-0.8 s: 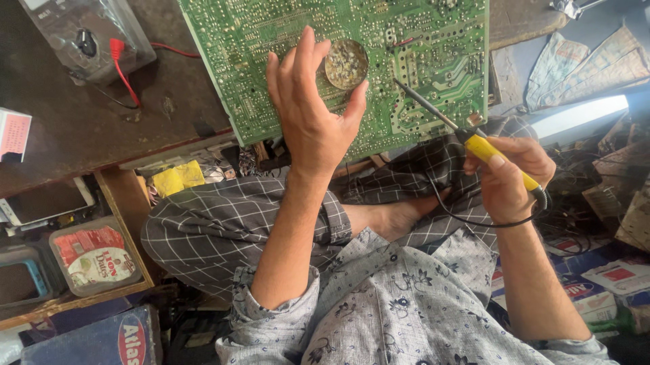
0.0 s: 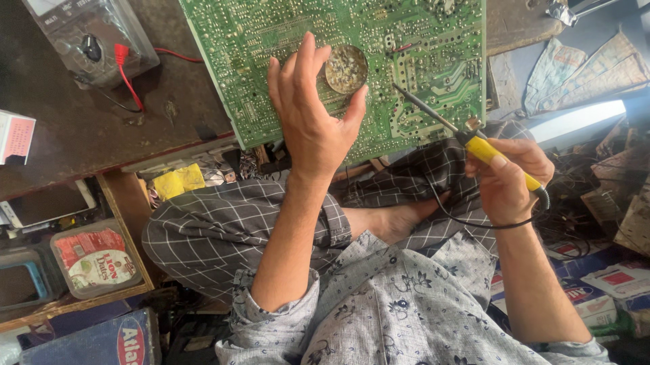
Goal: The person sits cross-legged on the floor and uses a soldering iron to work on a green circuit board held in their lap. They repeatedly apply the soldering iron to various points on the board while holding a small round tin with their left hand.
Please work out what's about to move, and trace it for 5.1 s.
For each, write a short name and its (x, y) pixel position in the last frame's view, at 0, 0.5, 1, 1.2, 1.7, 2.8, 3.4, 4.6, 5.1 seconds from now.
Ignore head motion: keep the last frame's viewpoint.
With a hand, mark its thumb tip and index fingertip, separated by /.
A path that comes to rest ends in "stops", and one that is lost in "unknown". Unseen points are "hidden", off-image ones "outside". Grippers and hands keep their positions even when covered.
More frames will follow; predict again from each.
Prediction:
yellow-handled soldering iron: (475, 145) (475, 142) (487, 136) (482, 139) (476, 140) (477, 139) (476, 139) (480, 141) (525, 126)
left hand: (366, 85)/(308, 41) (368, 82)/(310, 40) (370, 81)/(314, 37) (369, 81)/(313, 37) (369, 81)/(312, 39) (372, 81)/(316, 40) (372, 81)/(317, 39) stops
right hand: (501, 159)/(493, 148) (498, 155)/(491, 145) (511, 151)/(501, 141) (508, 152)/(500, 142) (501, 152)/(492, 142) (501, 153)/(494, 141) (502, 152)/(493, 142) (505, 155)/(495, 144) (553, 147)/(539, 137)

